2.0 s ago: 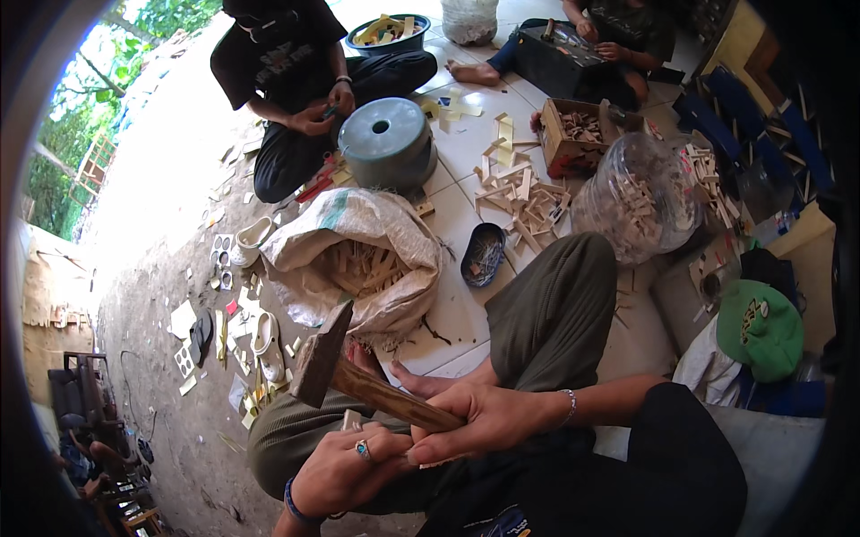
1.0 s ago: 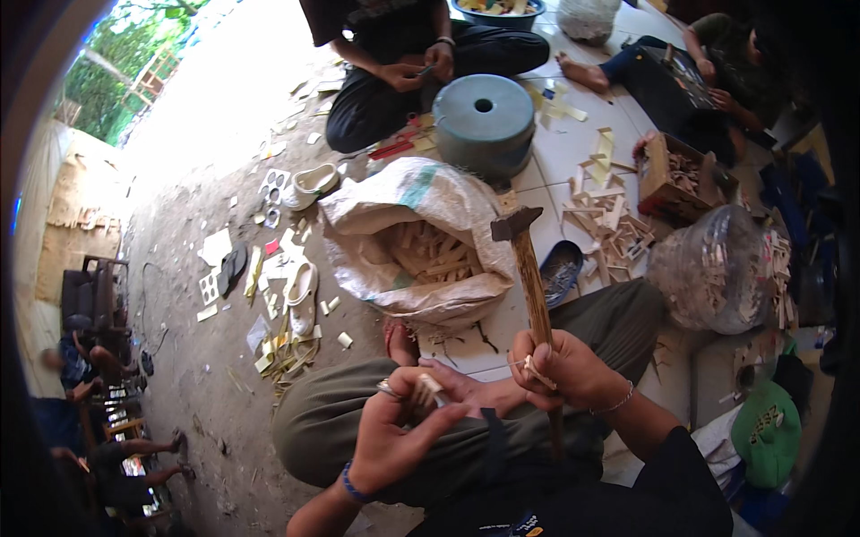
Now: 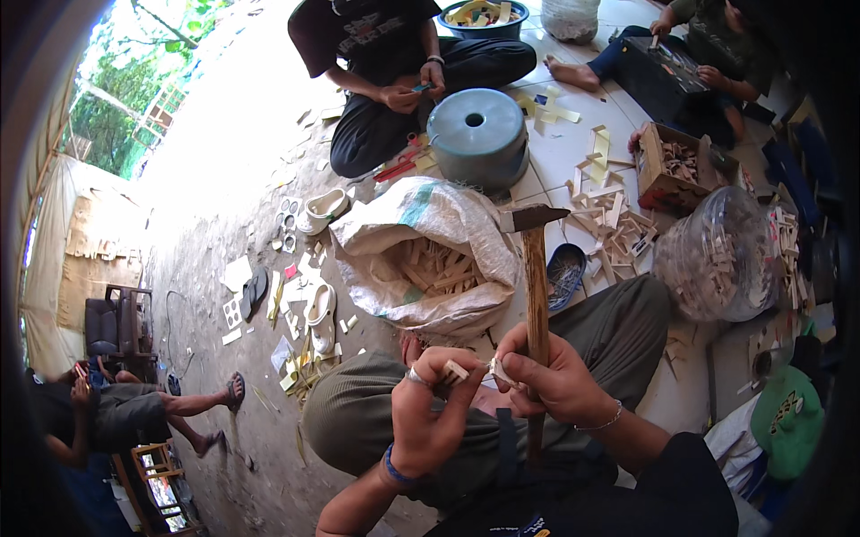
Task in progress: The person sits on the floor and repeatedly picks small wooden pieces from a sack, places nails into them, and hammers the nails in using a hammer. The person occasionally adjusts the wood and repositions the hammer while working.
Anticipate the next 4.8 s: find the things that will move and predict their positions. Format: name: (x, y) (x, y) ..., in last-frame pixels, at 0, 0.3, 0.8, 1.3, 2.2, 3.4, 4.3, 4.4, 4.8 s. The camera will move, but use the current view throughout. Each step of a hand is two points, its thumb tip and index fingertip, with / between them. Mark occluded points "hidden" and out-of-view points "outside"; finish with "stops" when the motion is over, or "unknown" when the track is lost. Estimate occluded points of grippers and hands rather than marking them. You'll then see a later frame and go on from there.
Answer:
wooden-handled hammer: (537, 306) (542, 305) (559, 309) (565, 309) (567, 306) (583, 334) (590, 306) stops
small stack of wooden slats: (454, 372) (472, 375) (464, 364) (472, 370) (472, 378) (515, 350) (518, 358) (517, 358) (507, 360)
thin wooden strip: (499, 372) (511, 373) (508, 377) (508, 367) (512, 366) (550, 360) (550, 348) (551, 346) (546, 352)
left hand: (479, 373)/(471, 364) (486, 368)/(476, 357) (489, 366)/(484, 354) (495, 370)/(490, 357) (513, 383)/(506, 341) (535, 355)/(539, 337) (558, 351)/(542, 336) (559, 350)/(543, 335) (552, 362)/(538, 337)
right hand: (508, 358)/(498, 357) (514, 358)/(508, 356) (516, 361)/(513, 352) (519, 365)/(511, 353) (528, 359)/(519, 353) (563, 357)/(564, 334) (562, 338)/(549, 333) (565, 336)/(553, 330) (558, 345)/(549, 340)

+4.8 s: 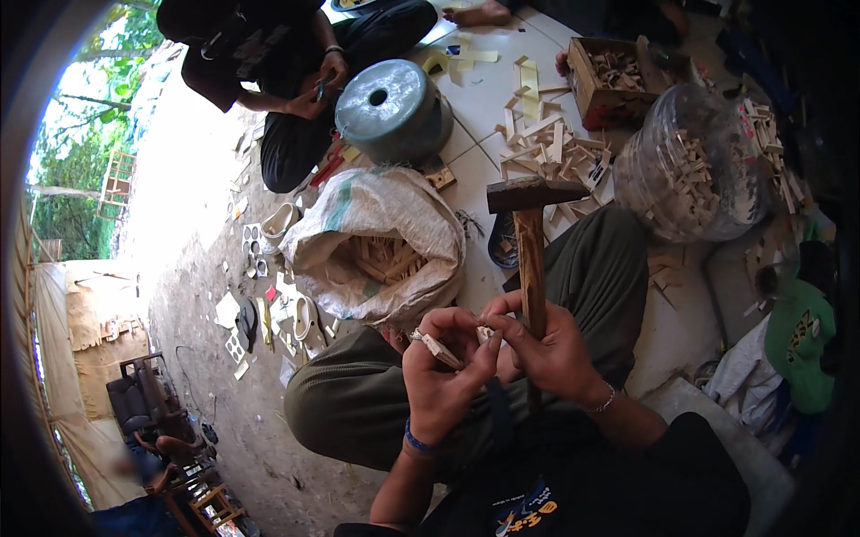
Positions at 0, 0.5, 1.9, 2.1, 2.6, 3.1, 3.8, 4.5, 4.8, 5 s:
wooden-handled hammer: (532, 275) (499, 295) (503, 309) (497, 298) (579, 238) (542, 255) (548, 317) stops
small stack of wooden slats: (441, 352) (439, 418) (420, 357) (413, 353) (448, 304) hidden hidden hidden hidden hidden
thin wooden strip: (485, 333) (480, 376) (471, 349) (457, 345) hidden hidden hidden hidden hidden hidden
left hand: (494, 343)/(471, 320) (472, 379)/(465, 368) (472, 360)/(459, 335) (465, 356)/(452, 333) (477, 287)/(476, 282) (443, 305)/(453, 290) (360, 261)/(355, 263) (394, 255)/(388, 251) (378, 239)/(369, 234) (352, 205)/(348, 203)
right hand: (495, 324)/(490, 317) (484, 359)/(476, 361) (492, 350)/(492, 333) (497, 336)/(497, 321) (547, 276)/(537, 280) (522, 291)/(527, 294) (541, 330)/(550, 335) (544, 326)/(552, 329) stops

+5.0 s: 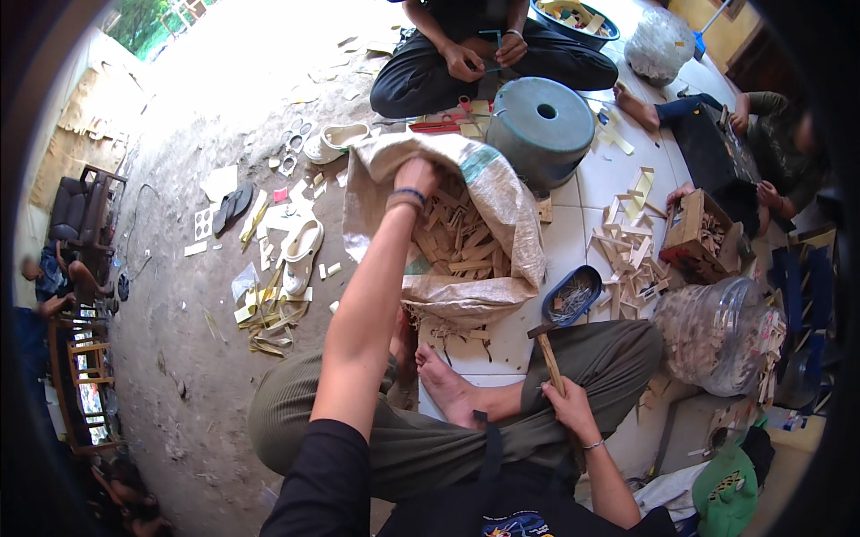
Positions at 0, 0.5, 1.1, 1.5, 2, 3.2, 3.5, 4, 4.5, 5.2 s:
wooden-handled hammer: (555, 376) (556, 372) (557, 375) (556, 373) (554, 377) (590, 359) (600, 355) (599, 349) (591, 334) (601, 338)
small stack of wooden slats: hidden hidden hidden hidden hidden (483, 355) (459, 412) (477, 407) (483, 396) (488, 407)
flat pale wooden piece: hidden hidden hidden hidden hidden (534, 368) (522, 403) (545, 394) (541, 391) (539, 401)
left hand: (439, 173)/(434, 168) (453, 158)/(452, 144) (455, 232)/(459, 215) (472, 250)/(465, 241) (453, 263)/(458, 253) (526, 376)/(533, 346) (515, 419)/(516, 377) (525, 402)/(530, 379) (528, 396)/(531, 382) (522, 404)/(534, 384)
right hand: (545, 385)/(547, 390) (546, 384)/(548, 390) (547, 387)/(549, 392) (547, 386)/(549, 391) (545, 383)/(547, 389) (580, 379)/(599, 371) (577, 405)/(571, 382) (575, 405)/(566, 392) (560, 388)/(543, 384) (571, 392)/(555, 392)

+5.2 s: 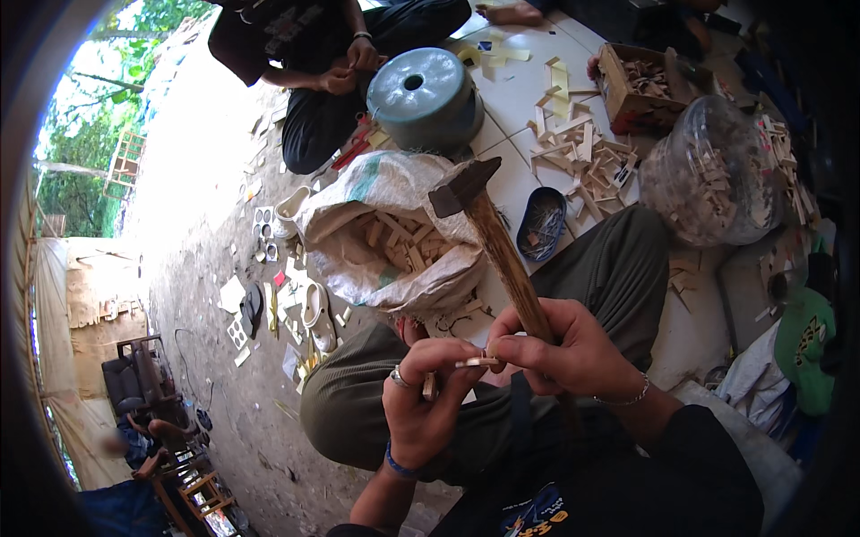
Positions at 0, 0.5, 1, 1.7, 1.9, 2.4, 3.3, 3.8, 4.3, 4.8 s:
wooden-handled hammer: (511, 273) (518, 267) (527, 285) (573, 319) (639, 356) (568, 318) (543, 323) (574, 318) (584, 328) (595, 361)
small stack of wooden slats: (430, 385) (430, 388) (418, 366) (415, 357) (404, 356) (409, 361) (416, 357) (412, 360) (404, 363) (406, 368)
flat pale wooden piece: (477, 362) (471, 344) (441, 328) (440, 324) (433, 323) (443, 332) stops
left hand: (475, 368)/(463, 349) (471, 362)/(450, 326) (449, 339)/(439, 316) (437, 333)/(430, 320) (435, 334)/(430, 319) (439, 338)/(441, 324) (448, 334)/(443, 320) (448, 337)/(445, 322) stops
right hand: (497, 343)/(490, 347) (501, 350)/(493, 319) (526, 334)/(516, 296) (565, 345)/(553, 325) (582, 358)/(586, 349) (569, 348)/(554, 310) (567, 346)/(551, 309) (565, 345)/(546, 309) (570, 352)/(570, 314) (562, 365)/(553, 349)

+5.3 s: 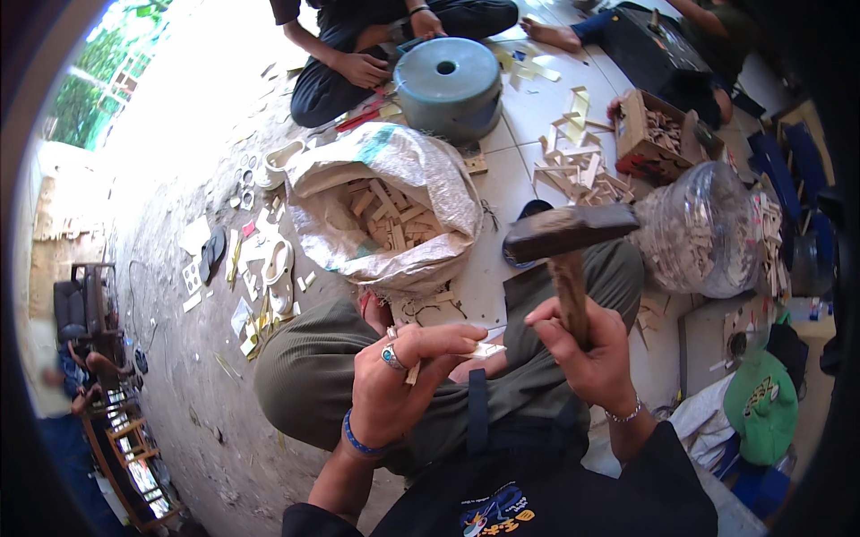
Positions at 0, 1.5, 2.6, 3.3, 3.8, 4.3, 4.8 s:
wooden-handled hammer: (571, 285) (545, 260) (575, 266) (598, 292) (603, 306) (603, 303) (556, 296)
small stack of wooden slats: (411, 372) (384, 377) hidden hidden hidden hidden hidden
flat pale wooden piece: (481, 349) (449, 368) (557, 282) (589, 302) (596, 316) (595, 313) (589, 312)
left hand: (460, 354)/(461, 347) (434, 374)/(430, 360) (549, 293)/(538, 257) (558, 341)/(561, 333) (560, 335)/(560, 326) (556, 333)/(553, 328) (532, 312)/(524, 292)
right hand: (542, 331)/(533, 323) (541, 291)/(542, 287) (560, 279)/(559, 271) (589, 307)/(593, 302) (592, 332)/(604, 310) (594, 329)/(610, 306) (544, 310)/(549, 306)

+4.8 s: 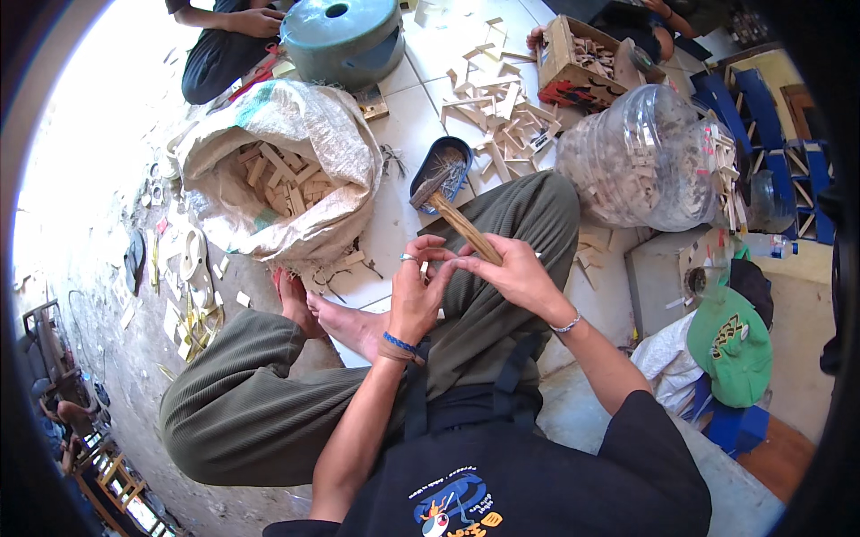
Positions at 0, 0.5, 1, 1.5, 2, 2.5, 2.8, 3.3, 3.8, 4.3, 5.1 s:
wooden-handled hammer: (477, 242) (515, 221) (527, 243) (529, 262) (531, 248) (477, 217) (454, 236) (453, 246) (453, 246) (453, 246) (485, 209)
small stack of wooden slats: hidden (394, 276) (414, 256) hidden hidden hidden hidden hidden hidden hidden hidden
flat pale wooden piece: (520, 256) (512, 256) (516, 251) (494, 239) (471, 226) (446, 213) (426, 220) (428, 227) (426, 229) (425, 228) (418, 223)
left hand: (452, 263)/(440, 241) (388, 230)/(392, 217) (397, 225)/(393, 207) (408, 242)/(411, 215) (408, 245)/(403, 232) (407, 244)/(397, 226) (420, 247)/(407, 232) (427, 246)/(413, 231) (427, 250)/(412, 233) (427, 249)/(412, 233) (417, 241)/(406, 228)
right hand: (465, 259)/(472, 254) (490, 228)/(495, 231) (520, 254)/(530, 246) (527, 269)/(530, 258) (522, 258)/(536, 253) (449, 199)/(455, 198) (434, 207)/(439, 206) (437, 218)/(443, 218) (436, 218)/(442, 219) (435, 218)/(441, 219) (458, 186)/(457, 188)

